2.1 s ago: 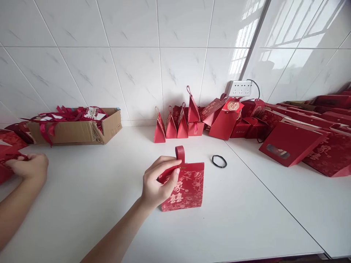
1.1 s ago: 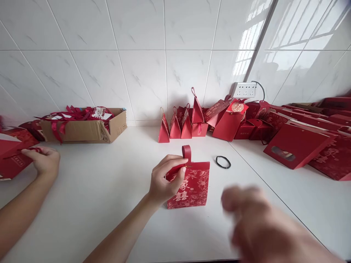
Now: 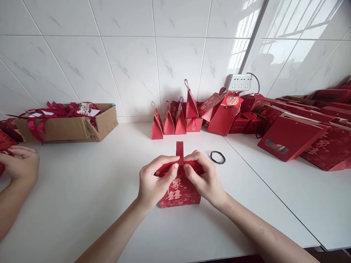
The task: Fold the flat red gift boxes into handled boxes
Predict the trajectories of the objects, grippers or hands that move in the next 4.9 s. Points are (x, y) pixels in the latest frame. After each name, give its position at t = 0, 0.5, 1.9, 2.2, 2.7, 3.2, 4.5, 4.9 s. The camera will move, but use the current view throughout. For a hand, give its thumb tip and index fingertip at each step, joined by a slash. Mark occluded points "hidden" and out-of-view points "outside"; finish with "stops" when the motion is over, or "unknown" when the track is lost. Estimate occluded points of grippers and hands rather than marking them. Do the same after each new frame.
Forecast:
left hand: (176, 164)/(180, 161) (177, 166)/(181, 164) (177, 166)/(180, 164) (177, 166)/(181, 163) (175, 164)/(180, 162) (177, 167)/(181, 163) (178, 165)/(178, 170) (177, 167)/(174, 158)

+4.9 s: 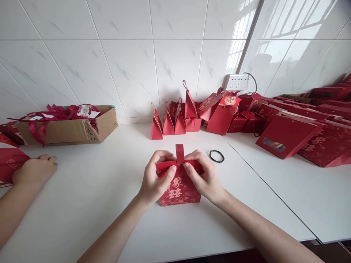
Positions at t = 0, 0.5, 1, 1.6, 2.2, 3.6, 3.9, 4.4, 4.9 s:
red gift box with strap handle: (180, 185) (199, 153) (200, 157) (189, 151) (187, 148) (194, 150) (188, 159) (190, 180) (185, 179)
left hand: (176, 166)/(174, 158) (185, 170)/(178, 148) (178, 174)/(172, 146) (174, 165)/(162, 143) (166, 149)/(162, 146) (174, 163)/(173, 155) (171, 163)/(179, 155) (180, 175)/(189, 170) (171, 164)/(165, 163)
right hand: (186, 163)/(183, 166) (224, 137)/(224, 141) (220, 142)/(217, 141) (217, 137)/(212, 139) (207, 141)/(194, 138) (212, 136)/(202, 141) (208, 144)/(200, 150) (194, 150)/(195, 153) (190, 157)/(192, 159)

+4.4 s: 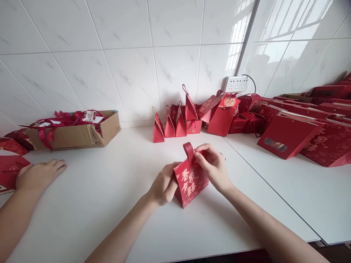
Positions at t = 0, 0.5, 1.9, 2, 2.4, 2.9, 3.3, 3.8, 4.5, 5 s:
red gift box with strap handle: (191, 180) (186, 179) (182, 184) (183, 187) stops
left hand: (181, 175)/(190, 170) (172, 165)/(166, 164) (176, 168)/(183, 165) (177, 168)/(183, 165) (177, 167)/(183, 166) (178, 167)/(183, 166) (178, 167)/(184, 166) (177, 167)/(184, 166) (178, 169)/(182, 174) (177, 170)/(182, 171)
right hand: (194, 150)/(195, 153) (190, 157)/(192, 159) (187, 165)/(187, 165) (188, 166)/(187, 165) (188, 165)/(189, 167) (187, 165)/(188, 167) (186, 164)/(188, 166) (185, 166)/(189, 166) (181, 168)/(189, 166) (181, 170)/(189, 167)

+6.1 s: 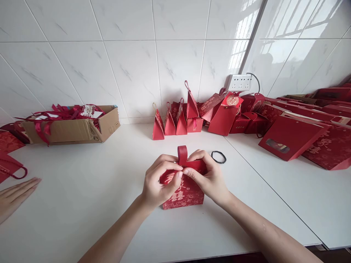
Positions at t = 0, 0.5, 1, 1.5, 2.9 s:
red gift box with strap handle: (183, 188) (183, 188) (183, 188) (183, 188) (174, 175)
left hand: (180, 170)/(183, 173) (177, 170)/(179, 176) (178, 170)/(175, 180) (179, 169)/(181, 173) (167, 160)/(161, 151)
right hand: (183, 168)/(190, 167) (181, 169)/(190, 166) (182, 167)/(190, 166) (183, 166)/(190, 165) (185, 168)/(185, 159)

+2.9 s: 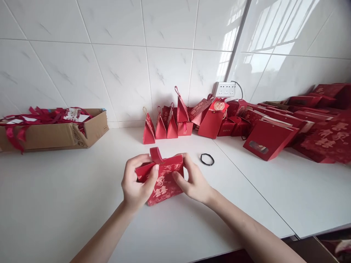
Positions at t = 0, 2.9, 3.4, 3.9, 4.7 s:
red gift box with strap handle: (163, 180) hidden (179, 164) (179, 168) (171, 174)
red triangular gift box with gold lettering: hidden hidden (156, 56) (103, 116) (126, 151)
red triangular gift box with gold lettering: hidden hidden (170, 89) (130, 144) (94, 147)
left hand: (157, 164)/(150, 156) (159, 168)/(162, 172) (169, 174)/(167, 170) (165, 181)/(164, 173) (163, 170)/(163, 168)

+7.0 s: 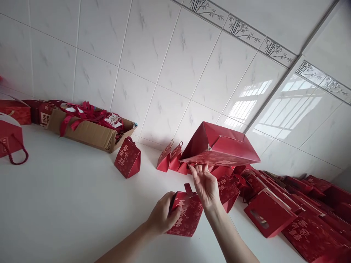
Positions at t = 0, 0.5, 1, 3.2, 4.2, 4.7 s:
red triangular gift box with gold lettering: (219, 147) (214, 148) (168, 155) (158, 155) stops
red triangular gift box with loop handle: (213, 160) (213, 160) (213, 160) (201, 140) (150, 142) (146, 152)
right hand: (202, 168)/(206, 165) (199, 169)/(204, 169) (174, 142)/(171, 139) (223, 139)/(219, 142) (150, 135)/(150, 133) (161, 140)/(162, 132)

